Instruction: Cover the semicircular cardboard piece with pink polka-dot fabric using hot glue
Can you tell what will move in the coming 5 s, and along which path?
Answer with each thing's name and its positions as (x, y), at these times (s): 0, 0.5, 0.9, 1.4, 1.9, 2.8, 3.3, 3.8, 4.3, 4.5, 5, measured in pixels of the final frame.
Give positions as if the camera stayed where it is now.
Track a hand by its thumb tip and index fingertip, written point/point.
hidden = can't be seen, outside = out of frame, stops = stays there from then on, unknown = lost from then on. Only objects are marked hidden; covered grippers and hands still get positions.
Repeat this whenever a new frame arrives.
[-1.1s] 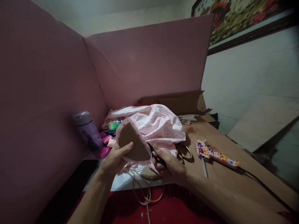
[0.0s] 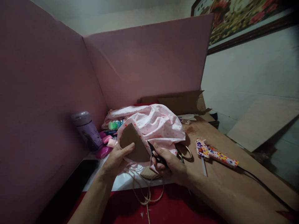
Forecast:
semicircular cardboard piece with pink polka-dot fabric: (134, 144) (134, 144) (134, 144) (137, 146) (137, 146) (137, 147) (137, 147) (137, 147) (138, 148) (138, 147) (130, 142)
small dark thread snips: (157, 155) (157, 155) (157, 154) (158, 154) (156, 155) (157, 156) (158, 155) (158, 155) (159, 155) (159, 155) (165, 145)
left hand: (135, 144)/(136, 134) (135, 145)/(138, 136) (136, 145)/(139, 137) (138, 148)/(141, 141) (138, 148)/(140, 138) (138, 151)/(140, 139) (139, 151)/(142, 144) (139, 151)/(141, 139) (140, 153)/(143, 142) (140, 152)/(142, 142) (130, 141)/(131, 131)
right hand: (154, 143)/(155, 160) (154, 144)/(154, 161) (155, 143)/(154, 160) (155, 143)/(154, 160) (155, 145)/(154, 160) (155, 145)/(154, 163) (156, 144)/(155, 160) (156, 143)/(154, 159) (155, 145)/(155, 160) (155, 145)/(155, 160) (154, 147)/(163, 156)

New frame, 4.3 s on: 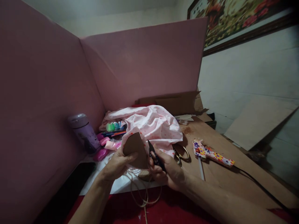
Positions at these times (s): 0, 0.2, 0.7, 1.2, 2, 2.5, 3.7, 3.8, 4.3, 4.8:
semicircular cardboard piece with pink polka-dot fabric: (135, 150) (135, 149) (128, 144) (132, 146) (131, 150) (130, 149) (123, 144) (123, 144) (124, 145) (129, 147)
small dark thread snips: (156, 157) (156, 157) (162, 146) (157, 152) (154, 152) (154, 153) (160, 154) stops
left hand: (138, 155)/(140, 143) (137, 154)/(139, 144) (127, 143)/(128, 133) (131, 146)/(134, 139) (126, 141)/(126, 130) (126, 142)/(126, 132) (118, 137)/(117, 128) (118, 137)/(116, 128) (120, 137)/(118, 127) (126, 139)/(124, 127)
right hand: (152, 146)/(152, 162) (152, 146)/(152, 162) (151, 148)/(160, 157) (146, 157)/(155, 162) (147, 159)/(155, 162) (146, 158)/(151, 162) unknown

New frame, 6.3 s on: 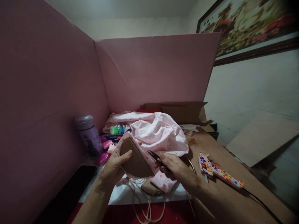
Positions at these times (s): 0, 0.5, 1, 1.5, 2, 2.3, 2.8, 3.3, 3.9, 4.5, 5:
semicircular cardboard piece with pink polka-dot fabric: (135, 159) (137, 160) (137, 160) (137, 160) (138, 161) (138, 161) (138, 161) (139, 161) stops
small dark thread snips: (159, 160) (158, 163) (160, 162) (160, 163) (160, 164) (159, 163) (160, 163) (160, 163) (159, 165) (159, 164) (160, 168)
left hand: (132, 150)/(129, 135) (134, 151)/(133, 136) (134, 152)/(133, 136) (135, 152)/(136, 138) (136, 153)/(136, 139) (136, 153)/(136, 139) (137, 153)/(136, 139) (137, 154)/(138, 142) (137, 153)/(136, 138) (137, 154)/(137, 140) (139, 155)/(140, 143)
right hand: (158, 152)/(155, 167) (160, 156)/(157, 172) (161, 155)/(157, 170) (161, 155)/(158, 171) (160, 156)/(158, 172) (161, 156)/(157, 172) (161, 156)/(158, 172) (161, 156)/(159, 172) (160, 158)/(159, 176) (161, 157)/(159, 174) (159, 157)/(156, 175)

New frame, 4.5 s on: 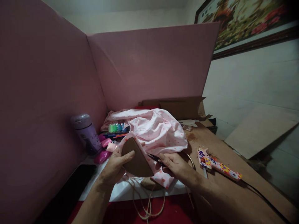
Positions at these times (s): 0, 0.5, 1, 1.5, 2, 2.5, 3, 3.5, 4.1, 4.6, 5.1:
semicircular cardboard piece with pink polka-dot fabric: (136, 159) (138, 160) (140, 160) (141, 161) (141, 161) (141, 161) (142, 161) (143, 163) stops
small dark thread snips: (158, 161) (158, 164) (159, 166) (160, 167) stops
left hand: (135, 151)/(135, 137) (137, 153)/(138, 140) (140, 155)/(142, 142) (141, 155)/(142, 145) (141, 155)/(141, 143) (141, 155)/(141, 142) (141, 155)/(141, 140) (143, 157)/(143, 143) (144, 158)/(145, 144) stops

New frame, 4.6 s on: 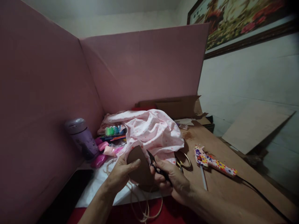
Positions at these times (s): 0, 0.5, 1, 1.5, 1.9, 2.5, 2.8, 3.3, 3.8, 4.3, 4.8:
left hand: (141, 160)/(142, 149) (141, 161)/(142, 148) (141, 161)/(142, 148) (142, 161)/(145, 149) (143, 163)/(147, 153) stops

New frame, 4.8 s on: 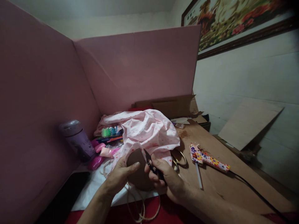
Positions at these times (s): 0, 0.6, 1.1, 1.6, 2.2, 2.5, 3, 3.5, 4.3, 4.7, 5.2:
small dark thread snips: (153, 167) (153, 167) (154, 167) (154, 165) (154, 164) (154, 163) (152, 161) (152, 161) (151, 155) (151, 153) (154, 146)
left hand: (140, 164)/(143, 153) (140, 163)/(143, 153) (141, 164)/(145, 156) (141, 164)/(145, 158) (141, 164)/(144, 157) (141, 165)/(144, 160) (141, 166)/(145, 160) (142, 166)/(145, 160) (141, 167)/(146, 157) (142, 167)/(145, 154) (141, 166)/(144, 154)
right hand: (152, 154)/(148, 170) (152, 153)/(148, 170) (153, 153)/(148, 169) (153, 154)/(149, 169) (152, 152)/(147, 168) (150, 155)/(148, 167) (151, 151)/(146, 165) (150, 151)/(147, 164) (148, 147)/(146, 159) (148, 146)/(146, 157) (152, 140)/(150, 150)

